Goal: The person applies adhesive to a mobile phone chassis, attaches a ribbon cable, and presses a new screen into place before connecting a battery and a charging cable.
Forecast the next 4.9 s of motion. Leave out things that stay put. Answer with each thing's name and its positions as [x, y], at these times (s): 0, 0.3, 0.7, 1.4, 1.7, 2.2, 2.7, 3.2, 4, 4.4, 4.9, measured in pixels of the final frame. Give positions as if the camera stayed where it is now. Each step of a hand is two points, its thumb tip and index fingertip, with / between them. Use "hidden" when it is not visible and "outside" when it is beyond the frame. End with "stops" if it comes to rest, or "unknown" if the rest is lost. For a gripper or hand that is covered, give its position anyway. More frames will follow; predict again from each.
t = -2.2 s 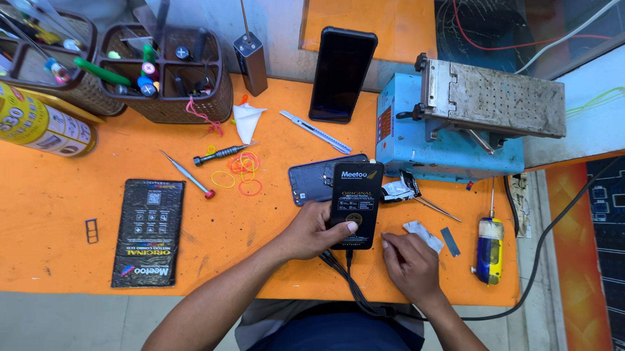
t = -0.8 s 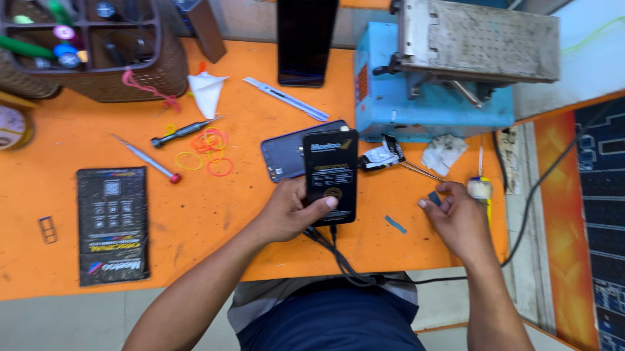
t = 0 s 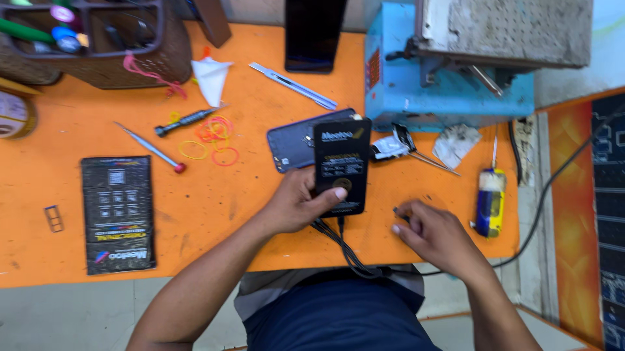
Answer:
thin blue-gray tape strip: [398, 212] [401, 214] [414, 246] [438, 308] stops
right hand: [393, 236]/[400, 227] [392, 228]/[398, 205] [394, 228]/[404, 217] [396, 230]/[405, 226] [399, 246]/[406, 241] [387, 232]/[392, 236] [356, 207]/[355, 205] [353, 202]/[347, 198] [356, 201]/[348, 201] stops

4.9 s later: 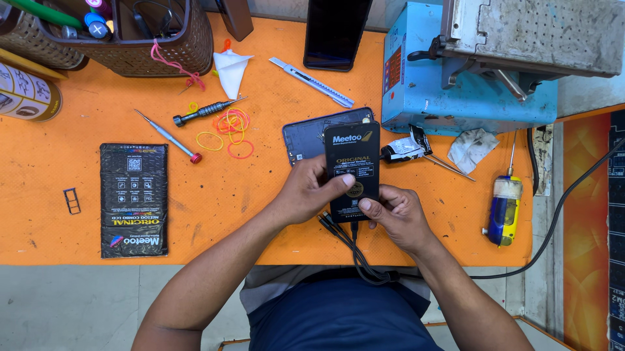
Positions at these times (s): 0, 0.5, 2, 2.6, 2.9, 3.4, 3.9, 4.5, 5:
phone with black Meetoo screen film: [353, 172] [343, 176] [338, 178] [325, 162] [324, 162] [326, 166] stops
left hand: [351, 179]/[358, 171] [335, 158]/[347, 163] [337, 160]/[342, 161] [315, 142]/[324, 142] [317, 144]/[325, 144] [320, 149]/[329, 147] stops
right hand: [364, 202]/[357, 202] [358, 204]/[355, 209] [354, 206]/[354, 212] [352, 223]/[349, 222] [354, 220]/[349, 224] [351, 223]/[347, 226] stops

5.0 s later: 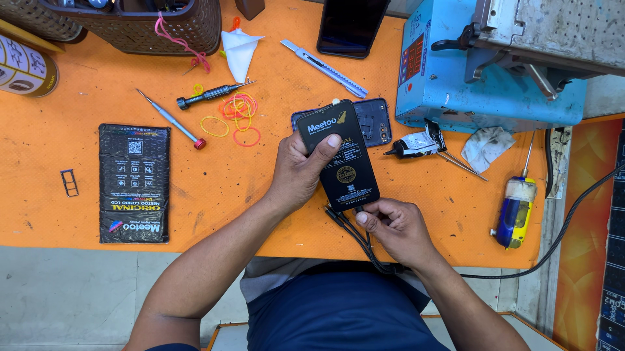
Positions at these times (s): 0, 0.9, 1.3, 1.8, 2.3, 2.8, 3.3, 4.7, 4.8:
phone with black Meetoo screen film: [339, 156] [339, 156] [338, 156] [337, 155] [338, 156] [334, 153] [339, 153] [346, 164] [349, 169]
left hand: [336, 138]/[345, 135] [335, 137]/[344, 137] [334, 137]/[343, 136] [335, 137]/[343, 134] [335, 138]/[343, 135] [328, 131]/[337, 130] [332, 131]/[342, 129] [342, 147]/[348, 145] [347, 154]/[352, 150]
right hand: [358, 216]/[355, 219] [358, 217]/[355, 218] [358, 217]/[355, 218] [357, 217]/[356, 219] [357, 218]/[356, 220] [359, 215]/[356, 216] [364, 199]/[360, 179] [363, 199]/[358, 186] [361, 198]/[357, 190]

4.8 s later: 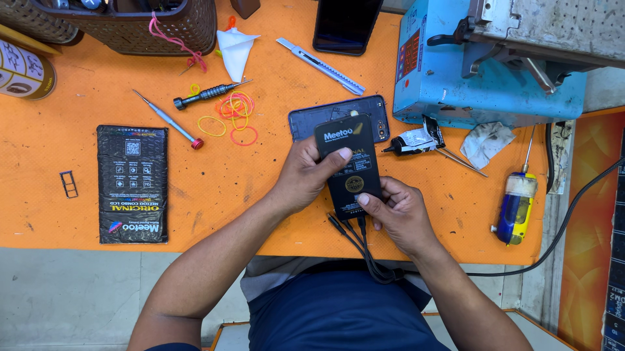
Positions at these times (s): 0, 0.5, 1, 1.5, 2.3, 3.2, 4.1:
phone with black Meetoo screen film: [349, 167] [353, 168] [352, 168] [354, 169] [376, 161] [370, 162] [370, 162]
left hand: [347, 152]/[352, 148] [327, 137]/[353, 146] [323, 136]/[351, 149] [326, 138]/[354, 151] [357, 170]/[371, 139] [362, 175]/[372, 151] [362, 174]/[373, 152]
right hand: [361, 196]/[357, 188] [367, 196]/[361, 193] [366, 197]/[362, 194] [369, 198]/[363, 195] [385, 193]/[379, 184] [378, 192]/[372, 185] [378, 190]/[371, 186]

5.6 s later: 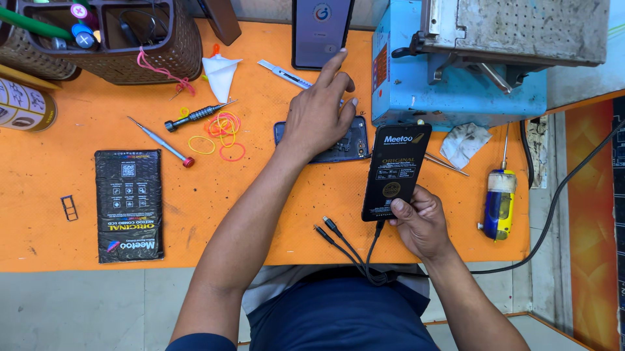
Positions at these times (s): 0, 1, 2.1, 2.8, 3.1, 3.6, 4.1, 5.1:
phone with black Meetoo screen film: [394, 173] [383, 172] [350, 176] [335, 176] [342, 187] [345, 192] stops
black multi-head charging cable: [370, 276] [363, 273] [361, 274] [351, 241] [360, 272] stops
dark blue phone back cover: [334, 146] [304, 136] stops
left hand: [350, 104]/[345, 90] [329, 121]/[348, 118] [344, 156]/[356, 158] [348, 186]/[357, 139] [345, 204]/[378, 189] [344, 213]/[376, 204] stops
right hand: [396, 202]/[391, 198] [387, 201]/[381, 197] [360, 206]/[357, 201] [329, 229]/[347, 198] [385, 189]/[392, 173] [368, 180]/[371, 165] [366, 180]/[370, 169] [372, 177]/[385, 161]

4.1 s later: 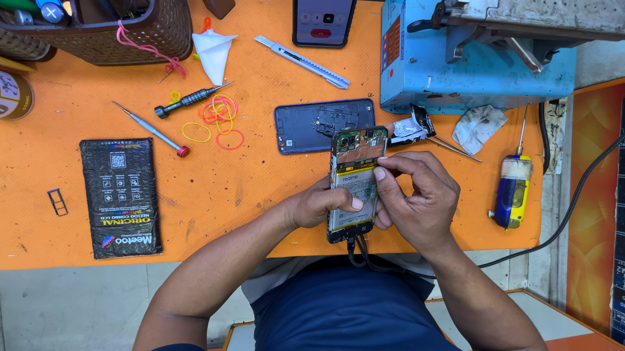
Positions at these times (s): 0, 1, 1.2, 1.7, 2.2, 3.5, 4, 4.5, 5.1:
phone with black Meetoo screen film: [354, 183] [357, 186] [357, 187] [358, 187] [358, 188] [333, 156] [359, 151] [352, 156] [349, 157]
black multi-head charging cable: [369, 265] [369, 264] [369, 264] [369, 264] [369, 265] [430, 268] [382, 264] [384, 269] [384, 271]
left hand: [355, 205]/[389, 191] [357, 210]/[390, 194] [357, 211]/[390, 198] [356, 211]/[387, 199] [355, 212]/[387, 197] [356, 165]/[363, 149] [337, 131]/[355, 124] stops
right hand: [380, 170]/[384, 159] [386, 168]/[399, 150] [386, 166]/[400, 152] [386, 165]/[401, 157] [386, 170]/[400, 153] [344, 217]/[351, 188] [386, 186]/[379, 171] [377, 188]/[370, 175] [372, 189]/[365, 179]

